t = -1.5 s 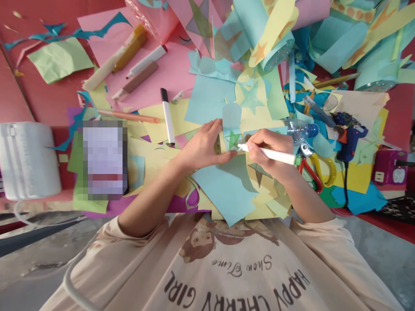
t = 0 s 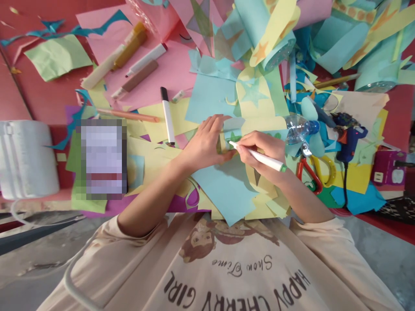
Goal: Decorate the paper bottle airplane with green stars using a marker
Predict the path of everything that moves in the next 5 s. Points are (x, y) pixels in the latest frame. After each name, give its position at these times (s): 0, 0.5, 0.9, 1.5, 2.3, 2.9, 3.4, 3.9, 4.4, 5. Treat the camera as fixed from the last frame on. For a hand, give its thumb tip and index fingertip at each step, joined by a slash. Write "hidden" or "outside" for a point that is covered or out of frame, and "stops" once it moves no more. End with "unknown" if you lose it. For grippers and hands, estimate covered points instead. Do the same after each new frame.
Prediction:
paper bottle airplane with green dots and yellow wings: (261, 130) (261, 130) (261, 130) (261, 130) (261, 129) (262, 129) (258, 112) (251, 85) (223, 107) (221, 109)
white marker with green tip: (259, 156) (256, 155) (258, 156) (261, 157) (260, 156) (261, 156) (292, 154) (283, 132) (285, 129) (285, 119)
left hand: (232, 150)/(233, 122) (233, 150)/(234, 121) (233, 150)/(233, 122) (232, 150)/(233, 121) (233, 150)/(233, 120) (233, 151)/(233, 119) (230, 141)/(219, 113) (240, 152)/(223, 111) (240, 177)/(254, 145) (198, 142)/(213, 123)
right hand: (238, 149)/(240, 154) (237, 149)/(237, 151) (239, 148)/(240, 152) (241, 148)/(244, 153) (239, 148)/(241, 154) (240, 147)/(243, 154) (296, 159)/(270, 125) (259, 132)/(271, 111) (265, 121)/(266, 116) (259, 126)/(268, 106)

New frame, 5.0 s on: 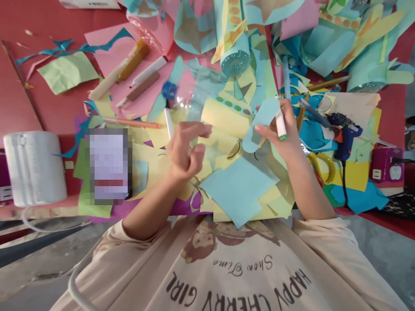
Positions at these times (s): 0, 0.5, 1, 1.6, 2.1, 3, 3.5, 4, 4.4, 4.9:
paper bottle airplane with green dots and yellow wings: (219, 114) (210, 135) (210, 133) (210, 127) stops
white marker with green tip: (280, 121) (272, 121) (277, 122) (300, 136) (305, 134) (277, 143) (282, 142) (287, 141) (289, 140) (298, 143)
left hand: (198, 146)/(211, 128) (230, 144)/(241, 132) (226, 139)/(238, 126) (228, 129)/(236, 116) (232, 139)/(247, 132) stops
right hand: (255, 128)/(263, 109) (252, 126)/(259, 107) (256, 122)/(271, 101) (290, 126)/(280, 115) (291, 123)/(282, 134) (256, 140)/(258, 140) (260, 137)/(264, 141) (264, 134)/(270, 141) (267, 132)/(274, 142) (277, 131)/(280, 141)

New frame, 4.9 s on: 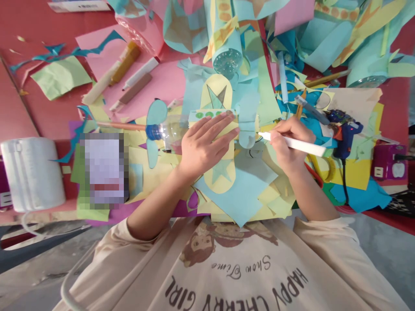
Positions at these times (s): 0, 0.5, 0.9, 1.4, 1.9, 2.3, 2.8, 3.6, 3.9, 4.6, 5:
white marker with green tip: (294, 143) (287, 144) (281, 145) (271, 151) (266, 153) (281, 145) (277, 144) (274, 148) (273, 149) (267, 152) (276, 144)
left hand: (226, 138)/(239, 132) (218, 135)/(240, 125) (217, 134)/(239, 124) (217, 134)/(240, 123) (218, 135)/(240, 124) (218, 137)/(239, 127) (220, 141)/(240, 134) stops
right hand: (272, 131)/(276, 141) (267, 133)/(267, 135) (262, 135)/(263, 136) (253, 142)/(254, 144) (249, 145)/(249, 148) (262, 137)/(262, 136) (259, 138)/(257, 136) (256, 139)/(256, 141) (254, 141)/(255, 142) (249, 146)/(252, 152) (258, 136)/(257, 134)

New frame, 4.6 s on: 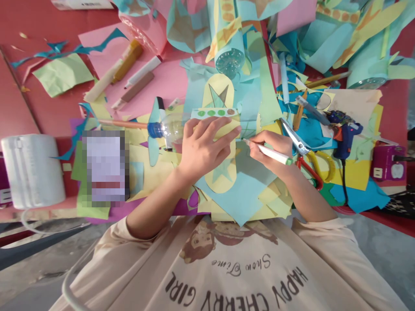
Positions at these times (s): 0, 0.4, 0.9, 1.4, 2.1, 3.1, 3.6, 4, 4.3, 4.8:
white marker with green tip: (268, 151) (277, 143) (278, 145) (280, 146) (287, 146) (276, 148) (281, 146) (283, 146) (290, 145) (283, 145)
right hand: (250, 145)/(253, 151) (259, 136)/(258, 133) (260, 136)/(261, 137) (263, 136)/(267, 144) (268, 135)/(268, 138) (258, 138)/(261, 143) (262, 136)/(268, 145) (264, 135)/(269, 143) (272, 133)/(270, 137) (263, 136)/(267, 144)

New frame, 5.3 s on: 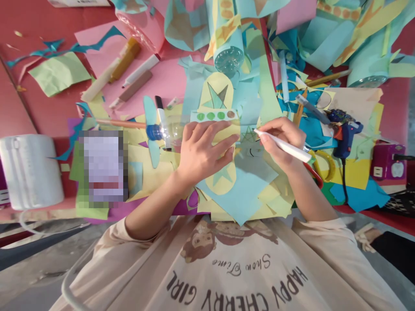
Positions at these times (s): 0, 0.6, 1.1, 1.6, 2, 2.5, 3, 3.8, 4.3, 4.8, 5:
white marker with green tip: (284, 146) (277, 148) (278, 148) (277, 147) stops
right hand: (260, 136)/(259, 133) (254, 140)/(256, 142) (255, 138)/(256, 141) (256, 137)/(256, 138) (257, 136)/(257, 139) (254, 140)/(254, 140) (251, 139)/(252, 143) (253, 138)/(254, 140) (254, 137)/(255, 141) (256, 136)/(257, 139) (254, 138)/(256, 144)

